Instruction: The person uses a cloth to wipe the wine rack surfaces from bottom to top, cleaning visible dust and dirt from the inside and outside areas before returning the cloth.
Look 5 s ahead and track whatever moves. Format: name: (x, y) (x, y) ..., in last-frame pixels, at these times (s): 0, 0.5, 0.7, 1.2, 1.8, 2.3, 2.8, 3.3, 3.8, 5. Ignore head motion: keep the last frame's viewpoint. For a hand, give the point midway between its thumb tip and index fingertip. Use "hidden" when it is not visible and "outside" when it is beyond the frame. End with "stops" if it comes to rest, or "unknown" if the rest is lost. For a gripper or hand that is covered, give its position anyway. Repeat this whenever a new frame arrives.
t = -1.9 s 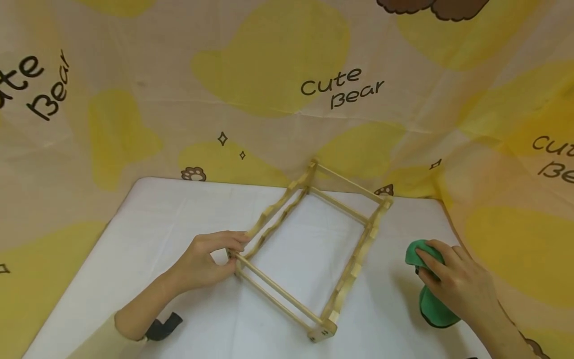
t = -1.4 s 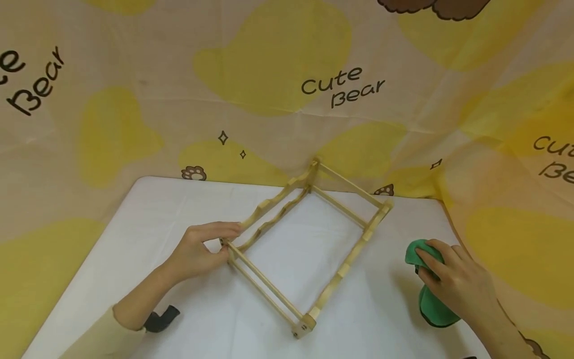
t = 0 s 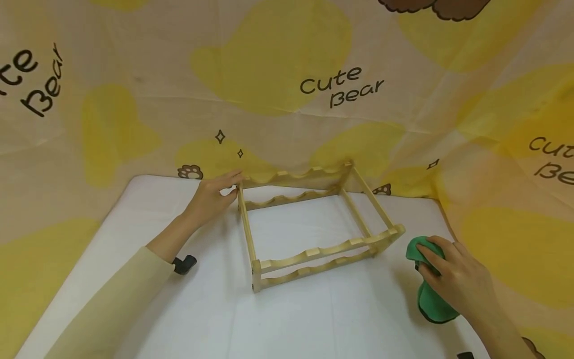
wooden wine rack: (309, 223) (310, 224) (310, 224) (310, 224) (310, 224) (311, 220) (315, 215) stops
green cloth: (432, 279) (432, 279) (432, 280) (431, 281) (429, 282) (428, 284) (419, 289) (401, 296) (398, 296) (372, 291)
left hand: (238, 186) (236, 186) (237, 195) (247, 226) (264, 263) (256, 258) (250, 248) (248, 243) stops
right hand: (417, 255) (417, 255) (418, 256) (418, 257) (416, 259) (412, 263) (402, 269) (379, 282) (368, 284) (340, 278)

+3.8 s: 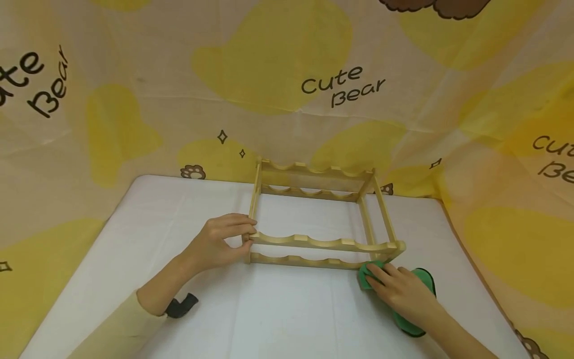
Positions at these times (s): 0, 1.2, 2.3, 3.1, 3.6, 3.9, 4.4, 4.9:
green cloth: (399, 295) (373, 290) (337, 285) (295, 280) (281, 278) (286, 279) (306, 283) (322, 287)
right hand: (370, 283) (341, 277) (305, 276) (264, 271) (250, 269) (252, 268) (276, 271) (291, 272)

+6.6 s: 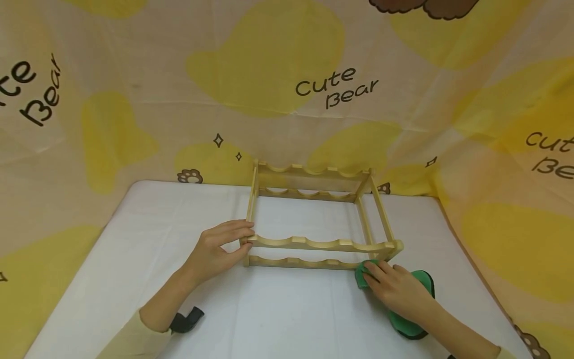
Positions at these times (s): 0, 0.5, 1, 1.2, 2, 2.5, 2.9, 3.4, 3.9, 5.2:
green cloth: (398, 297) (403, 292) (413, 282) (414, 280) (399, 274) (380, 271) (370, 270) (344, 268) (319, 267) (303, 268)
right hand: (366, 280) (374, 281) (386, 274) (388, 271) (372, 268) (355, 265) (341, 264) (313, 265) (287, 263) (268, 258)

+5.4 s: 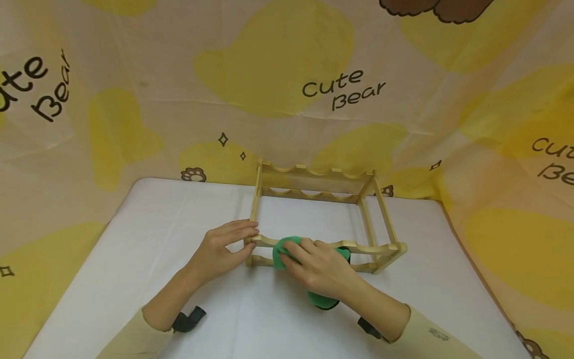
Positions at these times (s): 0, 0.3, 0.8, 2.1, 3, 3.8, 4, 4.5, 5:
wooden wine rack: (322, 217) (322, 217) (322, 217) (322, 217) (322, 217) (325, 229) (327, 236) (331, 247) (331, 244)
green cloth: (313, 270) (329, 272) (361, 275) (415, 279) (434, 279) (450, 271) (453, 271) (456, 268) (459, 270)
left hand: (252, 241) (251, 241) (252, 242) (253, 241) (253, 241) (250, 244) (248, 246) (246, 240) (245, 226)
right hand: (281, 258) (295, 261) (329, 263) (386, 263) (418, 259) (440, 247) (444, 247) (448, 243) (450, 244)

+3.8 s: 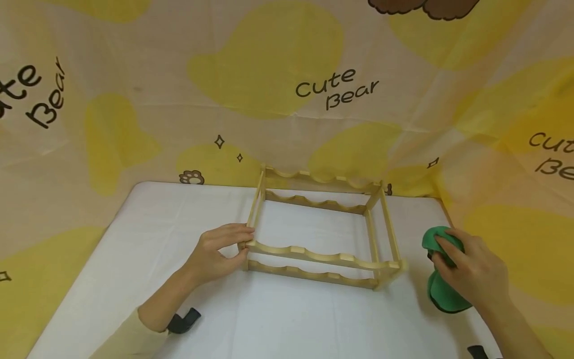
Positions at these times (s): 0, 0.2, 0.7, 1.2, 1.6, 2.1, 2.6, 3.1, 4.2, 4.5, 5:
wooden wine rack: (319, 228) (321, 235) (326, 247) (326, 244) (326, 241) (325, 241) (325, 243) (320, 245) (312, 236) (311, 233) (309, 229)
left hand: (245, 245) (243, 247) (241, 241) (240, 227) (241, 222) (242, 217) (243, 210) (240, 199) (256, 170) (259, 166) (264, 161)
right hand: (435, 245) (439, 245) (444, 241) (445, 242) (445, 241) (445, 241) (448, 241) (446, 239) (440, 237) stops

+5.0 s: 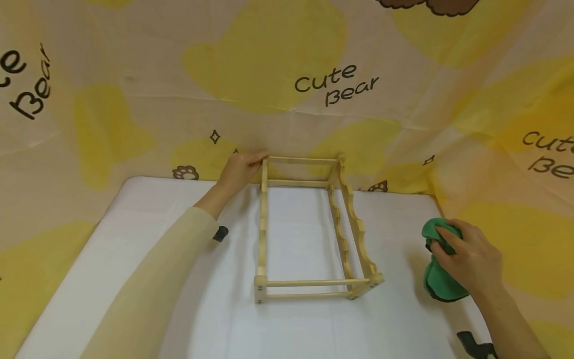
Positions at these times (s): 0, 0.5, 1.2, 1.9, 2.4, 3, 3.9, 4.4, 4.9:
green cloth: (444, 259) (444, 260) (441, 264) (435, 271) (427, 276) (415, 295) (390, 320) (374, 318) (363, 317)
left hand: (261, 157) (262, 156) (254, 174) (250, 229) (255, 270) (255, 282) stops
right hand: (435, 235) (435, 235) (431, 238) (423, 247) (414, 255) (401, 277) (363, 322) (342, 316) (330, 312)

